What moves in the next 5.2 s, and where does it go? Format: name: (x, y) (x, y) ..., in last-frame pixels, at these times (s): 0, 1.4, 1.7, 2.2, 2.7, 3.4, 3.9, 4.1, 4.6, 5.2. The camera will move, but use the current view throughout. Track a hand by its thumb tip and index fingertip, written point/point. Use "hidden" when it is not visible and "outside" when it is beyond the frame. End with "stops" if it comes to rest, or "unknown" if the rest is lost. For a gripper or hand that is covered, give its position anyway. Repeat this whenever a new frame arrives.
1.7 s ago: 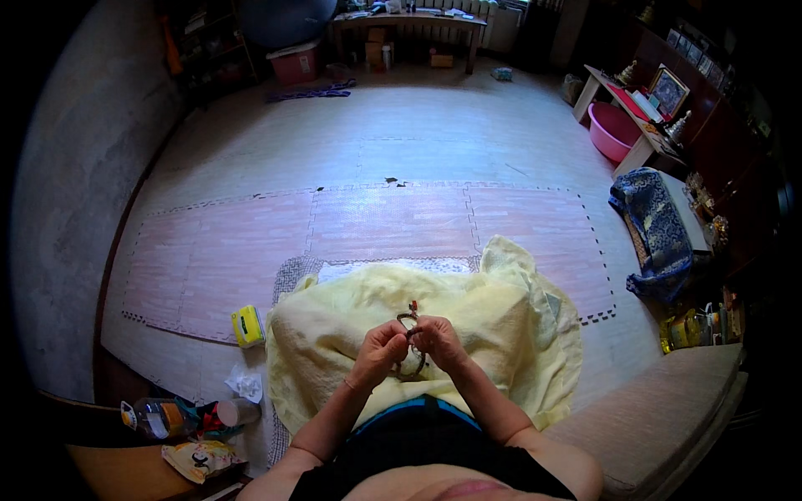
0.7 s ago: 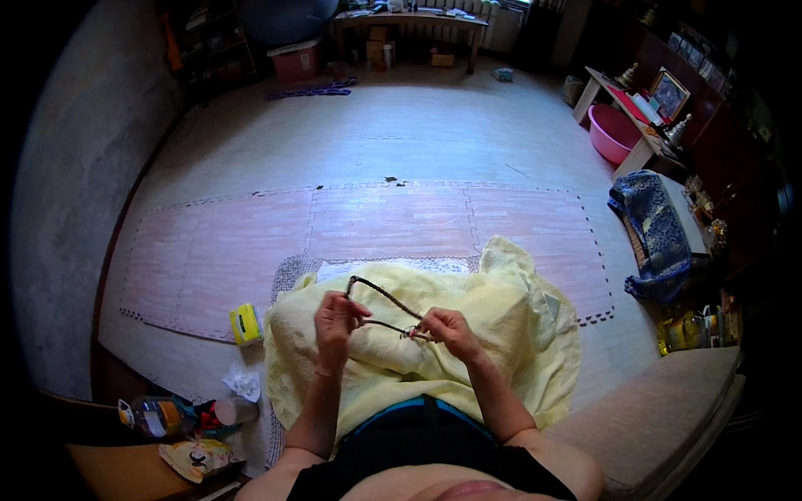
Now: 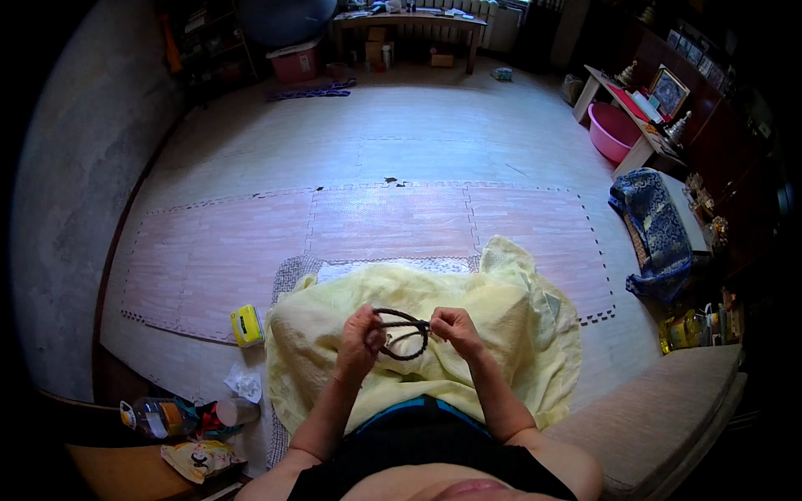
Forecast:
dark brown prayer bead string: (401, 332) (398, 347) (378, 323) (396, 328) (405, 342) (407, 345) (424, 339) (423, 340) (438, 344) (438, 343)
left hand: (367, 305)/(375, 319) (359, 322)/(365, 334) (303, 297)/(312, 295) (389, 312)/(392, 318) (397, 317)/(400, 328) (387, 314)/(393, 323) (402, 334)/(411, 331) (397, 326)/(406, 327) (398, 319)/(403, 338) (405, 322)/(414, 330)
right hand: (431, 316)/(436, 327) (458, 303)/(455, 321) (467, 293)/(457, 306) (408, 339)/(407, 338) (410, 335)/(415, 333) (421, 319)/(420, 323) (432, 310)/(430, 322) (435, 311)/(433, 323) (447, 307)/(440, 331) (446, 305)/(436, 328)

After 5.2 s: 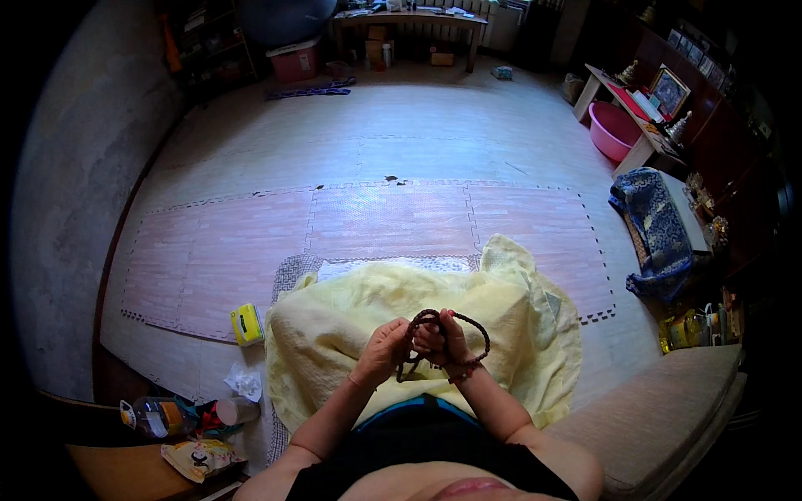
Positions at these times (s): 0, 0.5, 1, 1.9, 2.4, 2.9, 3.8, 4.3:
dark brown prayer bead string: (439, 342) (447, 338) (414, 345) (418, 343) (418, 343) (419, 344) (409, 350) (408, 350)
left hand: (405, 321)/(414, 329) (411, 345)/(424, 335) (378, 326)/(398, 316) (400, 320)/(400, 332) (396, 326)/(403, 326) (406, 338)/(419, 327) (356, 316)/(369, 335) (363, 323)/(370, 342)
right hand: (446, 304)/(437, 327) (434, 319)/(435, 325) (429, 350)/(415, 327) (450, 293)/(429, 314) (453, 292)/(428, 317) (449, 296)/(427, 315) (425, 330)/(418, 341) (433, 320)/(437, 338)

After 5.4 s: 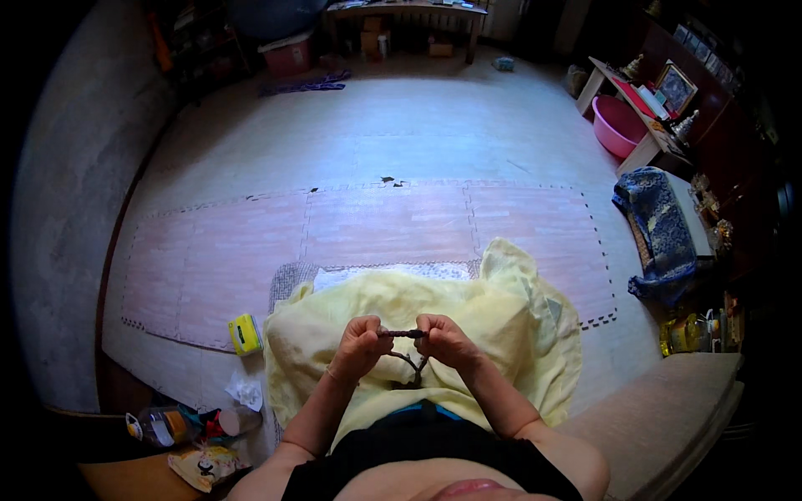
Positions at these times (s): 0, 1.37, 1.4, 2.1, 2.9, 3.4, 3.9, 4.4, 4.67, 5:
dark brown prayer bead string: (406, 349) (424, 358) (423, 359) (405, 363) (413, 363) (418, 354) (405, 359) (405, 373) (410, 375) (415, 375)
left hand: (370, 329)/(366, 337) (415, 368)/(432, 357) (414, 369)/(431, 356) (380, 334)/(391, 335) (403, 348)/(403, 358) (412, 354)/(424, 340) (382, 341)/(399, 329) (368, 337)/(381, 352) (377, 354)/(379, 370) (394, 364)/(386, 377)
right hand: (431, 327)/(427, 334) (478, 306)/(452, 335) (478, 306)/(453, 338) (432, 339)/(416, 348) (452, 320)/(437, 350) (453, 316)/(443, 334) (426, 342)/(407, 342) (426, 371)/(423, 368) (442, 370)/(434, 369) (469, 327)/(448, 359)

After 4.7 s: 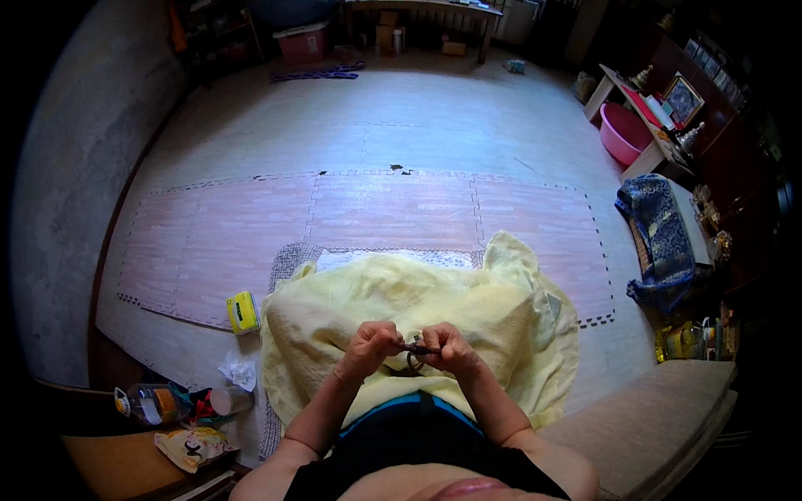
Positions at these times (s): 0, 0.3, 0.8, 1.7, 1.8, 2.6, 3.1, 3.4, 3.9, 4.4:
dark brown prayer bead string: (415, 352) (420, 353) (423, 347) (424, 342) (424, 342) (423, 345) (421, 333) (417, 335) (409, 347) (412, 348)
left hand: (384, 327)/(384, 346) (400, 339)/(390, 354) (406, 343)/(393, 354) (399, 334)/(394, 350) (402, 335)/(395, 352) (406, 344)/(396, 357) (412, 341)/(423, 332) (399, 333)/(410, 311) (379, 314)/(384, 321) (391, 331)/(389, 339)
right hand: (448, 347)/(439, 349) (475, 307)/(452, 339) (476, 294)/(453, 329) (467, 311)/(454, 327) (469, 309)/(454, 328) (471, 299)/(453, 326) (466, 299)/(448, 312) (453, 309)/(441, 318) (442, 348)/(433, 348) (454, 323)/(438, 338)

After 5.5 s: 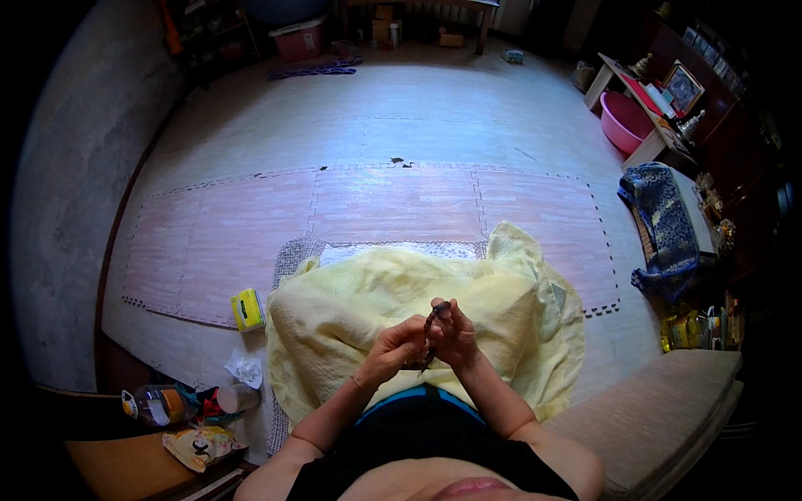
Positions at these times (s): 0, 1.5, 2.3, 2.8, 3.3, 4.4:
dark brown prayer bead string: (430, 332) (435, 344) (438, 341) (438, 340) (414, 330) (411, 330)
left hand: (421, 336)/(433, 326) (426, 343)/(414, 355) (429, 346)/(414, 353) (430, 346)/(413, 353) (385, 309)/(392, 313) (386, 309)/(398, 308)
right hand: (453, 295)/(445, 310) (468, 288)/(456, 326) (469, 286)/(456, 324) (469, 286)/(456, 324) (465, 290)/(441, 312) (436, 326)/(425, 323)

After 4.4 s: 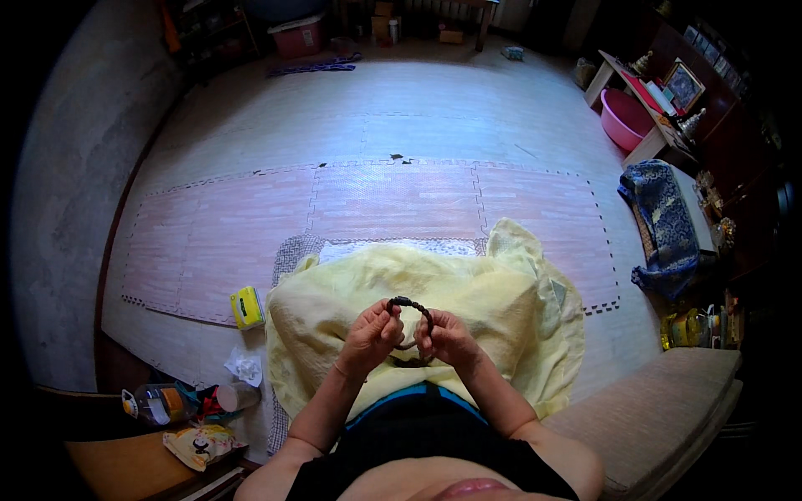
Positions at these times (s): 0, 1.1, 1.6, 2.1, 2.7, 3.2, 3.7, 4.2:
dark brown prayer bead string: (411, 328) (432, 326) (430, 316) (419, 328) (409, 344) (414, 342) stops
left hand: (385, 307)/(398, 306) (413, 319)/(415, 345) (422, 327)/(440, 320) (398, 321)/(416, 302) (391, 310)/(402, 322) (393, 320)/(392, 332) (390, 320)/(398, 326) (388, 318)/(397, 337)
right hand: (436, 324)/(425, 321) (475, 283)/(459, 310) (472, 284)/(449, 298) (452, 306)/(440, 311) (449, 343)/(438, 345) (459, 309)/(439, 338) (463, 300)/(442, 329) (464, 300)/(443, 328)

